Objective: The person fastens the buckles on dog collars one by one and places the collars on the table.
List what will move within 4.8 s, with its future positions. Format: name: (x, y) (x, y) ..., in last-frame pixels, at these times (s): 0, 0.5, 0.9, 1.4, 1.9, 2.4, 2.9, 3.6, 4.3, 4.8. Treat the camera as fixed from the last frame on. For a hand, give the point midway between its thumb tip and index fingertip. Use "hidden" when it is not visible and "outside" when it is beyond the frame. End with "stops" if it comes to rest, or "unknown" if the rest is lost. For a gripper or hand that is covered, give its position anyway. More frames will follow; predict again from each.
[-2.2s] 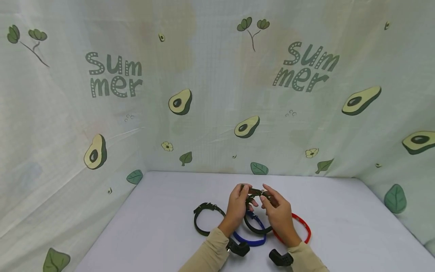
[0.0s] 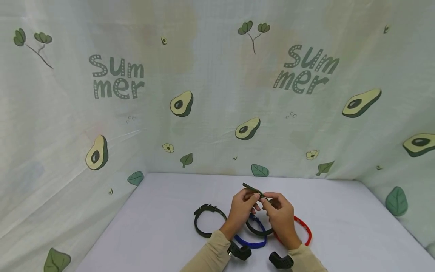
dark green dog collar: (260, 214) (261, 216) (264, 218) (263, 218) (265, 219) (265, 220) (266, 220) (265, 219) (259, 217) (262, 216)
left hand: (262, 196) (265, 200) (268, 202) (269, 201) (270, 201) (271, 203) (271, 204) (268, 201) (261, 199) (261, 198)
right hand: (265, 199) (269, 199) (271, 198) (272, 197) (276, 197) (276, 196) (279, 196) (271, 195) (264, 200) (270, 197)

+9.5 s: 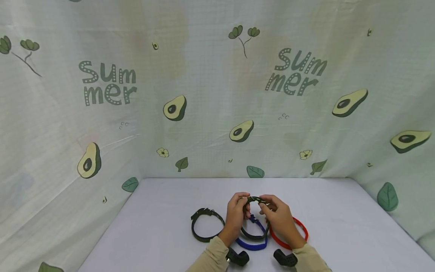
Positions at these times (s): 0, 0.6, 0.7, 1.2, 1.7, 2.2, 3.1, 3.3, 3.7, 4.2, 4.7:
dark green dog collar: (254, 218) (253, 213) (253, 213) (263, 213) (269, 212) (273, 211) (294, 218) (302, 221) (314, 223) (324, 225) (330, 231)
left hand: (250, 199) (245, 197) (246, 197) (254, 199) (259, 200) (262, 203) (285, 210) (293, 213) (303, 218) (314, 222) (319, 229)
right hand: (262, 204) (264, 207) (265, 207) (276, 203) (282, 201) (288, 203) (311, 210) (321, 213) (330, 214) (338, 217) (345, 221)

